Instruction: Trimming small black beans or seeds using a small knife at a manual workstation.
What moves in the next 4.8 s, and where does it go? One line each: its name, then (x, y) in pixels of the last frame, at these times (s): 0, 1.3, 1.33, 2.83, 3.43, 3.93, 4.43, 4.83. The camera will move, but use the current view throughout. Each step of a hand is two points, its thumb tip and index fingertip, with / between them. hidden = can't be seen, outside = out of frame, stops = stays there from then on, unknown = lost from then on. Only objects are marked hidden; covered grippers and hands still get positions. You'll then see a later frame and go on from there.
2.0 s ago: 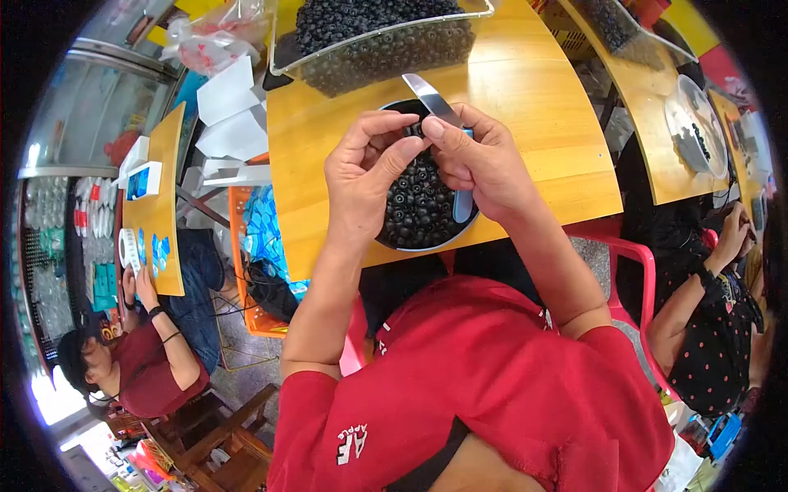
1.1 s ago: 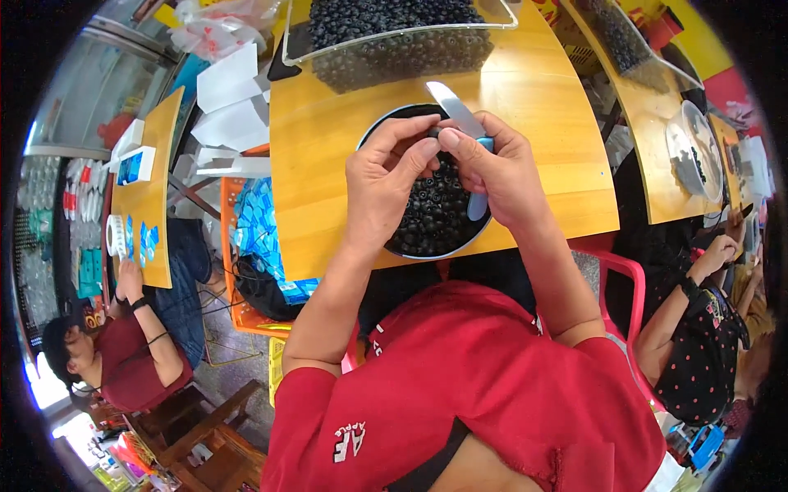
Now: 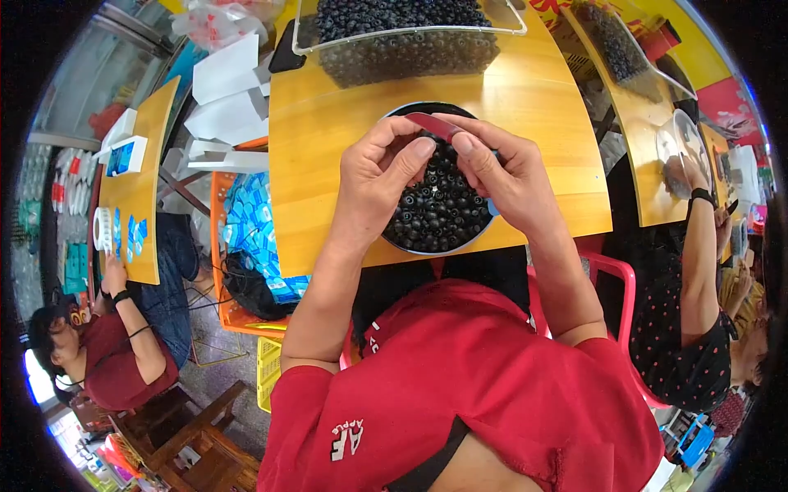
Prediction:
small round black seed: (427, 134) (428, 128) (428, 127) hidden (438, 151) (444, 167) (437, 149) (432, 135)
left hand: (427, 143)/(430, 132) (422, 138)/(428, 116) (422, 138)/(429, 116) (438, 139)/(447, 130) (419, 146)/(432, 143) (429, 164)/(446, 161) (418, 138)/(434, 137) (415, 140)/(430, 126)
right hand: (462, 136)/(440, 117) (461, 127)/(436, 122) (460, 126)/(437, 121) (466, 136)/(439, 113) (463, 142)/(433, 124) (463, 137)/(439, 137) (468, 142)/(443, 112) (468, 134)/(440, 117)

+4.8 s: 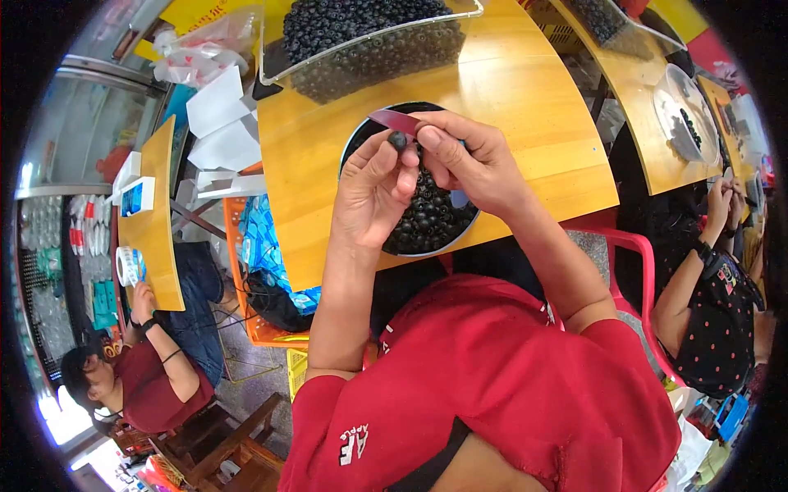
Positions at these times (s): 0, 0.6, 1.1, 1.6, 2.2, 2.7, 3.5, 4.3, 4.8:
small knife with blue handle: (430, 133) (430, 140) (428, 140) (442, 126) (443, 137) (452, 134) (469, 123) (442, 139) (446, 139)
small round black seed: (398, 140) hidden hidden (401, 136) (400, 145) (398, 144) (429, 141) (406, 142) (402, 139)
left hand: (381, 148)/(395, 131) (393, 149)/(404, 134) (382, 143)/(393, 130) (395, 149)/(396, 124) (389, 155)/(401, 131) (394, 152)/(398, 135) (431, 154)/(428, 136) (409, 151)/(402, 136) (402, 152)/(397, 131)
right hand: (430, 133)/(402, 121) (429, 136)/(402, 120) (426, 136)/(397, 114) (428, 119)/(404, 113) (419, 140)/(397, 122) (416, 140)/(409, 115) (441, 131)/(427, 110) (440, 142)/(416, 124) (438, 140)/(414, 128)

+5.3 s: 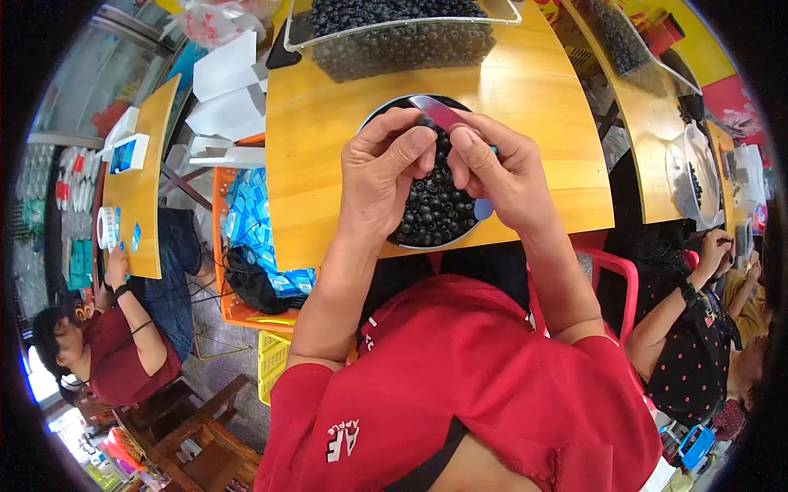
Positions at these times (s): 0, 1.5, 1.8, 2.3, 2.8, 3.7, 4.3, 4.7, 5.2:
small knife with blue handle: (467, 132) (482, 125) (488, 113) (522, 108) (502, 118) (483, 130) (481, 127) (465, 129) (464, 128)
small round black seed: (425, 123) (433, 130) (439, 143) hidden hidden hidden hidden hidden hidden
small round black seed: hidden hidden hidden hidden (436, 146) (438, 133) (432, 129) stops
left hand: (420, 136)/(420, 113) (437, 146)/(437, 129) (431, 148)/(436, 133) (419, 149)/(414, 143) (432, 152)/(432, 142) (437, 144)/(436, 121) (429, 139)/(428, 119) (424, 134)/(420, 117) (422, 138)/(421, 120)
right hand: (463, 132)/(439, 118) (452, 113)/(436, 111) (465, 102)/(447, 99) (505, 98)/(481, 95) (486, 109)/(463, 107) (455, 130)/(450, 130) (461, 122)/(447, 124) (455, 131)/(436, 105) (454, 131)/(432, 116)

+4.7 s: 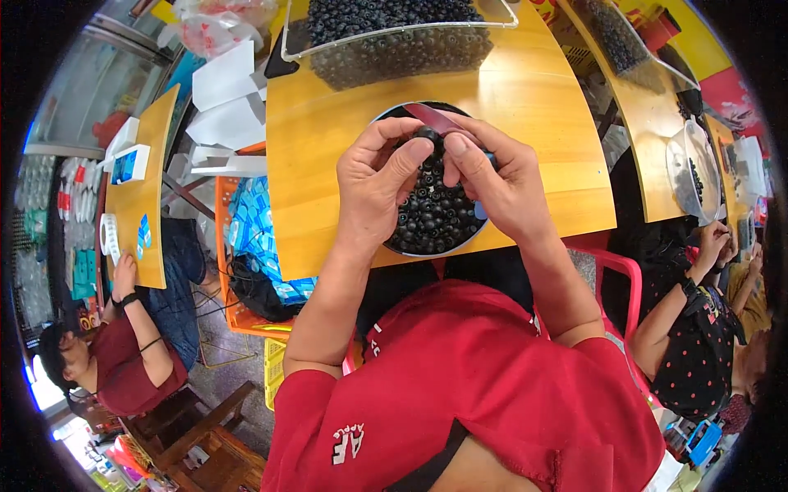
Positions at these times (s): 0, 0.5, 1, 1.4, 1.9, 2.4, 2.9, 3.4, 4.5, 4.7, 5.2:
right hand: (455, 139)/(435, 114) (454, 139)/(431, 125) (452, 135)/(428, 118) (457, 134)/(432, 123) (463, 138)/(437, 131) (460, 142)/(436, 129) (462, 134)/(442, 138) (463, 131)/(439, 108) (462, 138)/(431, 114) (460, 138)/(430, 120) (462, 130)/(438, 133)

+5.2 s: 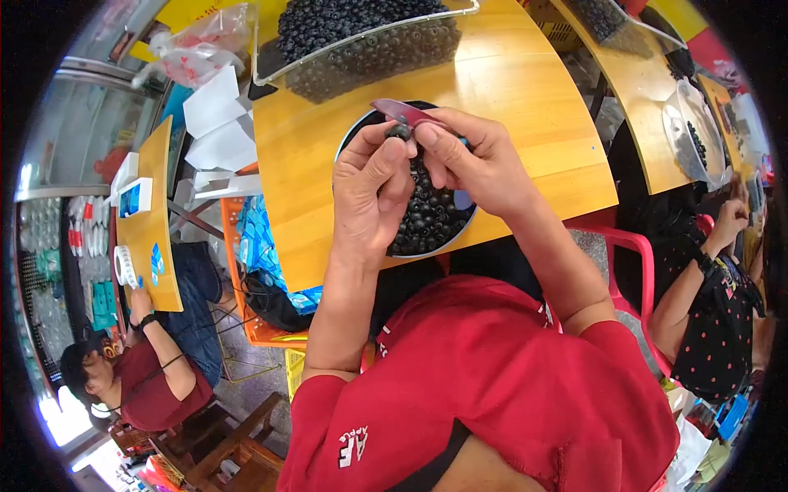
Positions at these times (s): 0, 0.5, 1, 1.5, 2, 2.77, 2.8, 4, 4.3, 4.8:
small knife with blue handle: (437, 127) (446, 121) (452, 124) (443, 128) (456, 122) (448, 110) (459, 108) (455, 131) (461, 127) (468, 127)
small round black seed: (399, 133) (415, 123) (412, 124) (403, 132) (412, 140) hidden hidden hidden hidden hidden
left hand: (389, 145)/(393, 125) (410, 138)/(412, 124) (416, 136)/(411, 116) (407, 148)/(400, 120) (415, 155)/(409, 127) (355, 140)/(374, 138) (345, 141)/(363, 141) (397, 136)/(415, 119) (403, 137)/(412, 113) (413, 145)/(410, 119)
right hand: (426, 128)/(405, 135) (437, 124)/(414, 120) (442, 123)/(418, 101) (437, 130)/(411, 120) (427, 121)/(406, 107) (438, 119)/(412, 104) (445, 114)/(419, 99) (423, 127)/(409, 111) (429, 133)/(416, 108) (433, 132)/(425, 100)

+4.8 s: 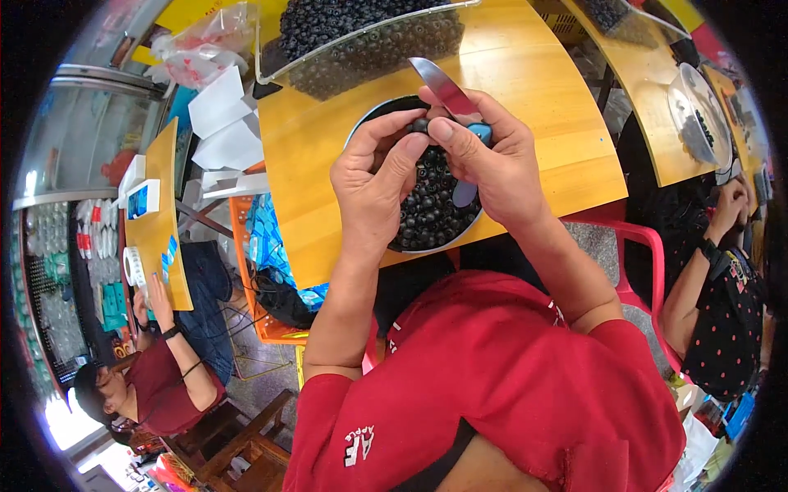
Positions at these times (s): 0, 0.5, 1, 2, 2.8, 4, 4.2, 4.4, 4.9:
small knife with blue handle: (474, 119) (467, 115) (452, 108) (437, 122) (442, 113) (437, 110) (435, 112) (438, 112) (435, 119)
small round black seed: (420, 127) (415, 131) (416, 128) (395, 126) (404, 121) (396, 119) (399, 117) (401, 117) (400, 128)
left hand: (419, 139)/(416, 112) (413, 143)/(411, 116) (413, 140)/(413, 118) (389, 138)/(393, 115) (389, 133)/(400, 111) (395, 132)/(403, 115) (392, 126)/(397, 108) (391, 129)/(399, 108) (389, 138)/(399, 119)
right hand: (439, 126)/(430, 93) (439, 120)/(418, 97) (444, 107)/(420, 95) (434, 121)/(407, 114) (442, 118)/(413, 104) (432, 114)/(404, 112) (429, 114)/(405, 96) (433, 113)/(409, 102) (438, 119)/(407, 112)

